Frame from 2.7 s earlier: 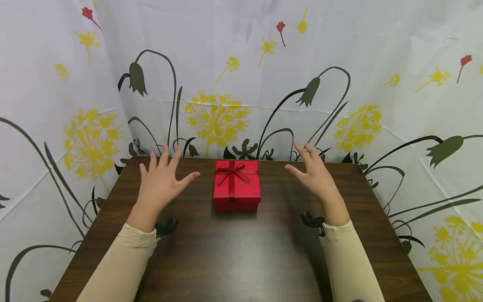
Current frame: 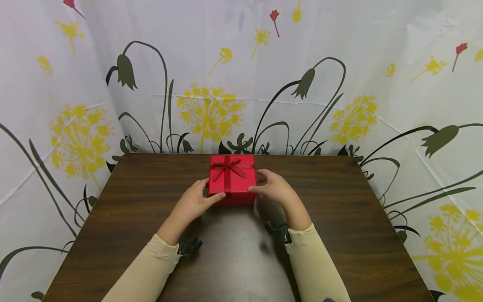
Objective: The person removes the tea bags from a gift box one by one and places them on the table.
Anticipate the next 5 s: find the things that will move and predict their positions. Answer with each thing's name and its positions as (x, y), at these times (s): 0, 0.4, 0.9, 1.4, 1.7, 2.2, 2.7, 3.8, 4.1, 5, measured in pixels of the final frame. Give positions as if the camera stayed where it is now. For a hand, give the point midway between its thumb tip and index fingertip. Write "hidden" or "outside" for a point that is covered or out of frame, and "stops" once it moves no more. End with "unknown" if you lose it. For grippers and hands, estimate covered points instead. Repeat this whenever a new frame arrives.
red gift box lid with bow: (232, 174) (233, 174) (233, 173) (233, 171) (232, 164) (229, 157) (221, 154) (183, 171) (176, 176) (178, 188)
left hand: (209, 185) (209, 183) (211, 184) (209, 180) (207, 175) (204, 171) (193, 169) (154, 185) (145, 186) (148, 197)
right hand: (243, 180) (241, 182) (242, 181) (242, 178) (242, 173) (242, 168) (234, 168) (198, 187) (190, 190) (187, 194)

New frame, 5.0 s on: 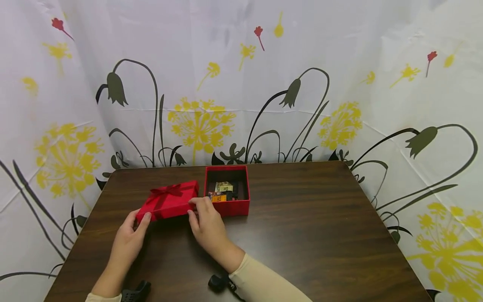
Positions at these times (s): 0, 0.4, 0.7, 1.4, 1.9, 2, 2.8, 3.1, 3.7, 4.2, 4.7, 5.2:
left hand: (140, 211) (137, 213) (138, 214) (138, 214) (137, 212) (137, 212) (134, 212) (133, 203) (156, 187) (181, 181) (199, 177) (211, 179)
right hand: (180, 206) (178, 211) (177, 213) (175, 218) (175, 217) (175, 218) (175, 214) (176, 209) (197, 186) (211, 174) (216, 172) (217, 177)

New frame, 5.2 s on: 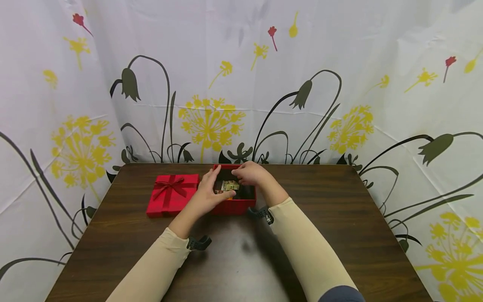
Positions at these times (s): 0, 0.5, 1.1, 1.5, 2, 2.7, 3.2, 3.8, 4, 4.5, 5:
tea bag with orange label: (225, 195) (225, 195) (225, 195) (226, 193) (225, 190) (228, 179) (227, 171) (254, 160) (260, 165) (287, 168) (286, 177)
right hand: (225, 175) (226, 181) (224, 187) (221, 188) (221, 187) (221, 174) (221, 167) (250, 157) (257, 165) (281, 168) (279, 178)

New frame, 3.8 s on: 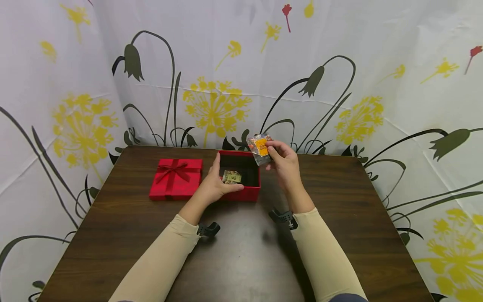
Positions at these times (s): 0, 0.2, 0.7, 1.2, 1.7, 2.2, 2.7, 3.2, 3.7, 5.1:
tea bag with orange label: (261, 149) (267, 154) (295, 158) (292, 168) (286, 175) stops
right hand: (257, 146) (264, 154) (288, 159) (284, 168) (279, 176) (277, 179) (274, 178) (272, 178) (271, 172) (234, 156)

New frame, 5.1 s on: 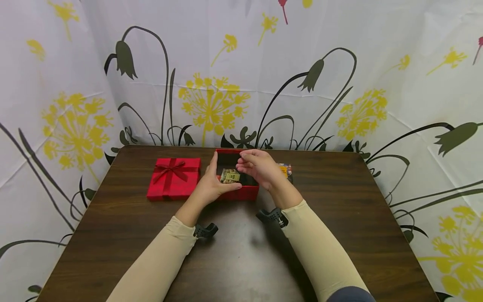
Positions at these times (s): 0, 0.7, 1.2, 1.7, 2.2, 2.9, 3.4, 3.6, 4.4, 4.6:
tea bag with pale green label: (231, 176) (231, 176) (231, 176) (227, 178) (226, 175) (229, 171) (229, 170) (228, 170) (235, 155) (238, 155)
right hand: (232, 155) (227, 158) (220, 167) (219, 171) (218, 174) (219, 165) (221, 163) (221, 162) (224, 156) (230, 155)

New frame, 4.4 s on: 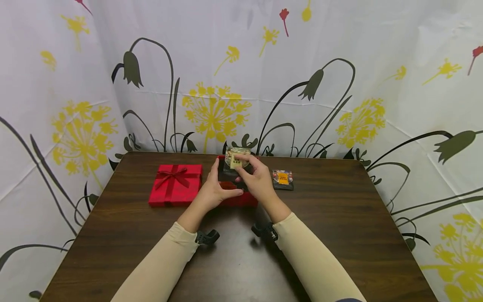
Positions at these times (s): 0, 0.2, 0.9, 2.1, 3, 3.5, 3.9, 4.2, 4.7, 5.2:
tea bag with pale green label: (237, 161) (240, 161) (300, 167) (308, 182) stops
right hand: (226, 162) (231, 161) (291, 166) (298, 182) (296, 181) (290, 172) (266, 170) (250, 170) (230, 164) (228, 176)

